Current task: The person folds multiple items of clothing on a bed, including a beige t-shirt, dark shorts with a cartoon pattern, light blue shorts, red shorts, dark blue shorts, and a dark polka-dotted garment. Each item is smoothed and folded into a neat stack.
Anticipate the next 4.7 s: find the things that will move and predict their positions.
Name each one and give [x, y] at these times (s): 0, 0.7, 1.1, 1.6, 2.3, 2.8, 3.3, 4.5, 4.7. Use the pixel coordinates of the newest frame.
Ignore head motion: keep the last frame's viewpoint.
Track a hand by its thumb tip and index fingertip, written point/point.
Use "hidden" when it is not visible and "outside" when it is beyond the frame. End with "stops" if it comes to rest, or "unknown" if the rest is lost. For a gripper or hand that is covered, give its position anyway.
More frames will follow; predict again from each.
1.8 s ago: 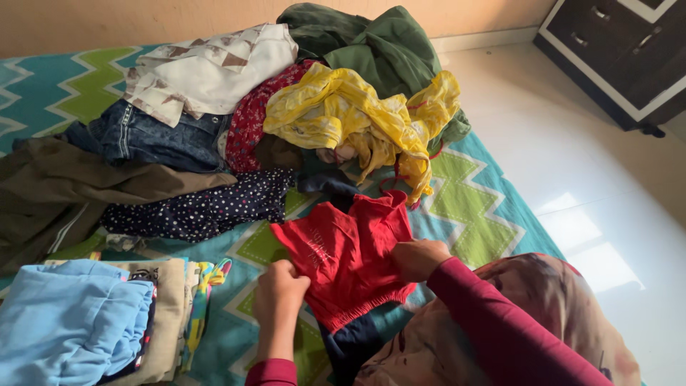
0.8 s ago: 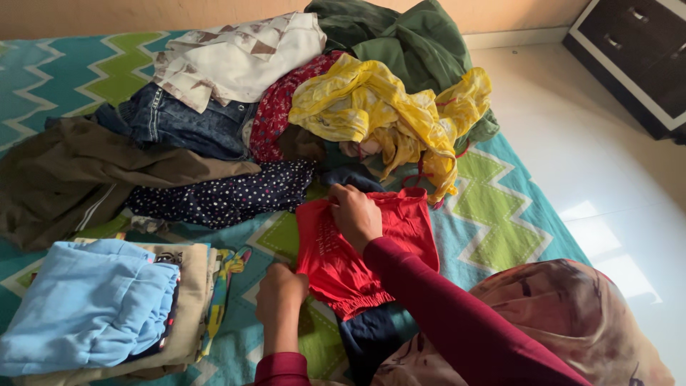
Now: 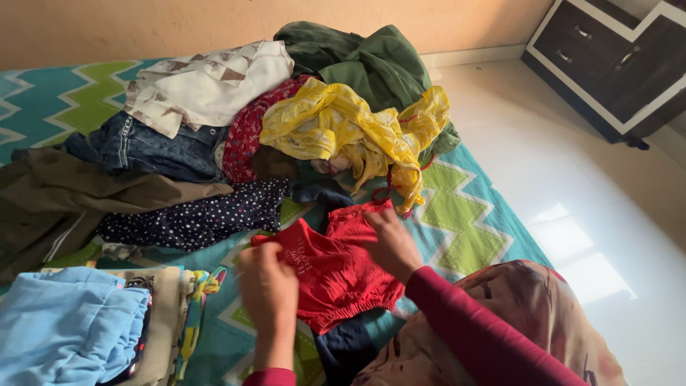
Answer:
red shorts: [338, 266] [330, 256] [339, 240] [346, 223] [372, 247] [392, 251] [344, 223] [398, 247] [384, 240]
left hand: [281, 269]/[276, 253] [327, 309]/[331, 300] [272, 248]/[276, 241] [271, 218]/[265, 226] [336, 256]/[326, 208] [360, 262]/[411, 210] [339, 229]/[335, 197] [333, 280]/[329, 227] [336, 259]/[334, 225]
right hand: [363, 251]/[362, 214] [371, 312]/[363, 285] [404, 222]/[396, 213] [408, 187]/[410, 175] [395, 181]/[382, 178] [384, 157]/[393, 159] [347, 234]/[349, 219] [444, 214]/[404, 201] [430, 208]/[388, 201]

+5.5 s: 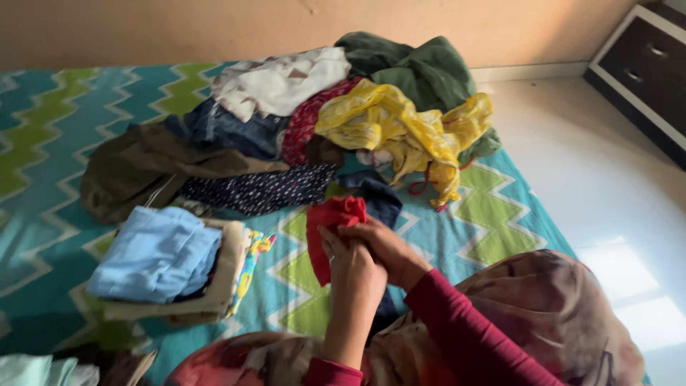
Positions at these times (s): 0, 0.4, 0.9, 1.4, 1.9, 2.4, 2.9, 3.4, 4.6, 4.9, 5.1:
red shorts: [332, 223] [235, 229] [163, 251] [156, 249] [153, 256] [162, 260] stops
navy blue sock: [386, 309] [386, 309] [386, 309] [386, 309] [386, 309] [386, 309] [386, 309] [386, 309] [354, 259] [359, 263] [357, 264]
navy blue sock: [376, 194] [376, 194] [376, 194] [376, 194] [376, 194] [376, 194] [376, 194] [376, 194] [403, 174] [396, 171] [377, 163]
left hand: [369, 248]/[347, 224] [244, 258]/[225, 223] [183, 257]/[137, 243] [203, 264]/[156, 247] [204, 270]/[165, 250] [205, 249]/[175, 226] [333, 243]/[315, 211] [363, 247]/[352, 225] [346, 243]/[345, 241] [344, 246]/[347, 246] [338, 245]/[343, 246]
right hand: [345, 226]/[336, 217] [255, 210]/[235, 223] [157, 231]/[154, 231] [160, 270]/[149, 252] [171, 277]/[162, 254] [181, 267]/[183, 229] [320, 242]/[317, 209] [387, 236]/[382, 222] [429, 165]/[430, 162] [423, 141]/[422, 143] [404, 156]/[399, 151]

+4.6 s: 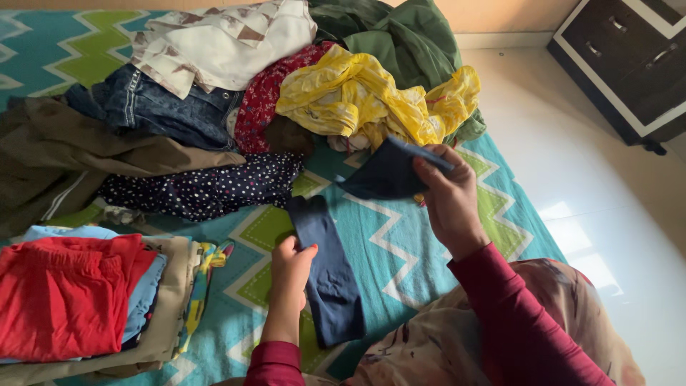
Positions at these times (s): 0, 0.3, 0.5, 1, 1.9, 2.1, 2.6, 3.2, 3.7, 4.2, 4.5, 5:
navy blue sock: [327, 270] [332, 274] [329, 274] [318, 273] [342, 253] [341, 255] [335, 255] [347, 262] [322, 253] [259, 250] [235, 248] [209, 250]
navy blue sock: [391, 172] [382, 167] [358, 158] [324, 268] [340, 246] [339, 248] [333, 248] [344, 254] [322, 244] [264, 240] [241, 239] [217, 246]
left hand: [314, 245]/[312, 241] [312, 248]/[315, 247] [305, 246]/[310, 246] [297, 255]/[300, 240] [338, 250]/[336, 240] [334, 247]/[333, 235] [324, 250]/[310, 214] [330, 247]/[297, 205] [311, 248]/[300, 226] [271, 259]/[243, 238] [254, 262]/[217, 254] [226, 247]/[200, 257]
right hand: [422, 157]/[422, 154] [414, 126]/[412, 128] [392, 147]/[386, 140] [350, 306]/[335, 299] [346, 241]/[338, 232] [345, 236]/[336, 229] [351, 242]/[347, 207] [351, 248]/[352, 233] [320, 221]/[320, 209] [279, 255]/[275, 239] [254, 245]/[254, 233] [197, 200]/[169, 195]

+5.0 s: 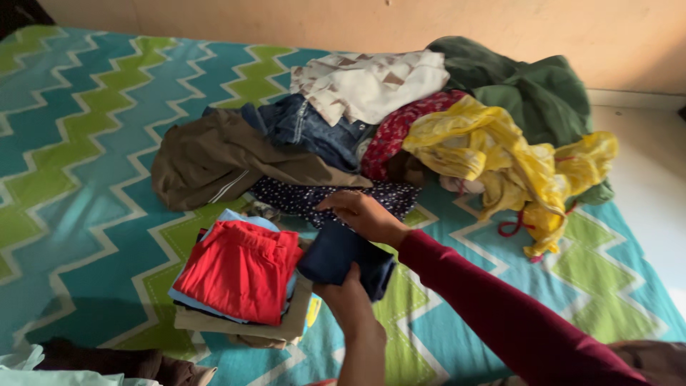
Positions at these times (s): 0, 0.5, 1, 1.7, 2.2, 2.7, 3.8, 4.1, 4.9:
navy blue sock: [345, 261] [342, 246] [344, 223] [323, 218] [296, 223] [308, 224] stops
navy blue sock: [345, 258] [342, 244] [344, 222] [323, 217] [296, 221] [308, 223] stops
dark polka-dot garment: [327, 200] [355, 196] [376, 153] [364, 166] [364, 166] [364, 169] [447, 291] [454, 300] [486, 320]
olive brown trousers: [227, 155] [227, 155] [239, 144] stops
blue denim jeans: [316, 129] [316, 129] [333, 81] [328, 94] stops
white cloth with brown pattern: [370, 83] [370, 83] [387, 58] [390, 67] stops
red floral garment: [397, 129] [397, 129] [420, 104] [408, 118] stops
left hand: [355, 261]/[326, 265] [363, 252]/[341, 245] [358, 245]/[336, 239] [343, 237]/[334, 232] [360, 246]/[353, 243] [369, 232]/[364, 229] [431, 284]/[412, 266] [441, 300]/[431, 276] [447, 302]/[434, 235]
right hand: [337, 215]/[317, 207] [322, 216]/[303, 205] [348, 143]/[345, 135] [359, 236]/[325, 219] [339, 259]/[298, 238] [375, 205]/[372, 176] [485, 305]/[478, 304] [474, 284]/[466, 260] [530, 251]/[494, 259]

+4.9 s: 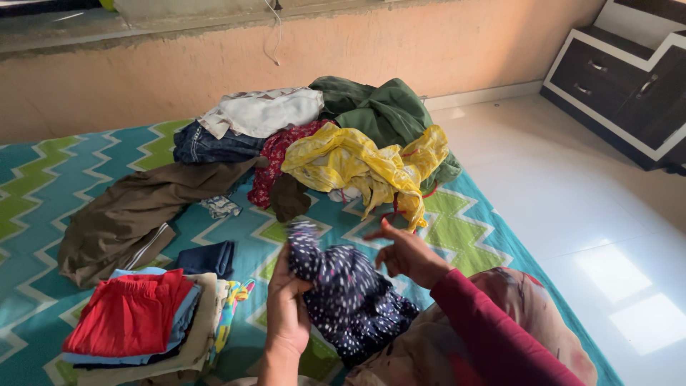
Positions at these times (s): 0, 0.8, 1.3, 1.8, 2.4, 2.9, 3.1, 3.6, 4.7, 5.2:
dark polka-dot garment: [345, 292] [370, 289] [340, 277] [318, 244] [338, 244] [324, 241] [345, 234] [336, 239] [350, 290] [349, 288]
left hand: [308, 286]/[296, 238] [381, 284]/[341, 246] [296, 241]/[304, 233] [271, 207]/[281, 195] [272, 231]/[282, 227] [277, 238]/[247, 204] [272, 225]/[241, 199] [274, 223]/[270, 196] [315, 298]/[287, 278] [327, 344]/[344, 334]
right hand: [380, 229]/[363, 243] [375, 240]/[362, 220] [375, 239]/[370, 229] [370, 261]/[356, 237] [406, 197]/[396, 182] [391, 205]/[375, 190] [397, 193]/[387, 161] [398, 200]/[386, 179] [381, 269]/[386, 255] [417, 286]/[395, 290]

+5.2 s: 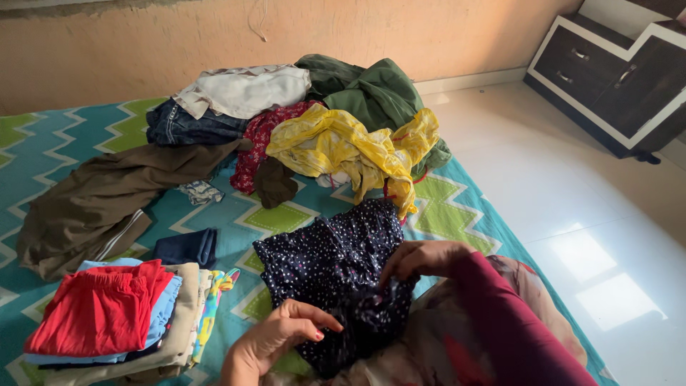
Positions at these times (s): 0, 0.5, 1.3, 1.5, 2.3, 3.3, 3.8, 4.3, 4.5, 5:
dark polka-dot garment: [338, 279] [334, 276] [332, 275] [332, 275] [339, 272] [323, 227] [323, 244] [327, 282] stops
left hand: [314, 337]/[332, 326] [300, 287]/[298, 263] [297, 288]/[265, 285] [300, 295]/[276, 292] [321, 274]/[313, 237] [240, 197]/[243, 179] [236, 279]/[243, 272] [241, 344]/[235, 339] [246, 310]/[246, 306] [281, 359]/[269, 343]
right hand: [406, 276]/[384, 280] [394, 302]/[380, 293] [380, 260]/[385, 233] [383, 256]/[392, 233] [354, 269]/[357, 263] [406, 160]/[403, 144] [426, 240]/[413, 241] [389, 249]/[376, 235] [383, 253]/[380, 243] [378, 281]/[381, 276]

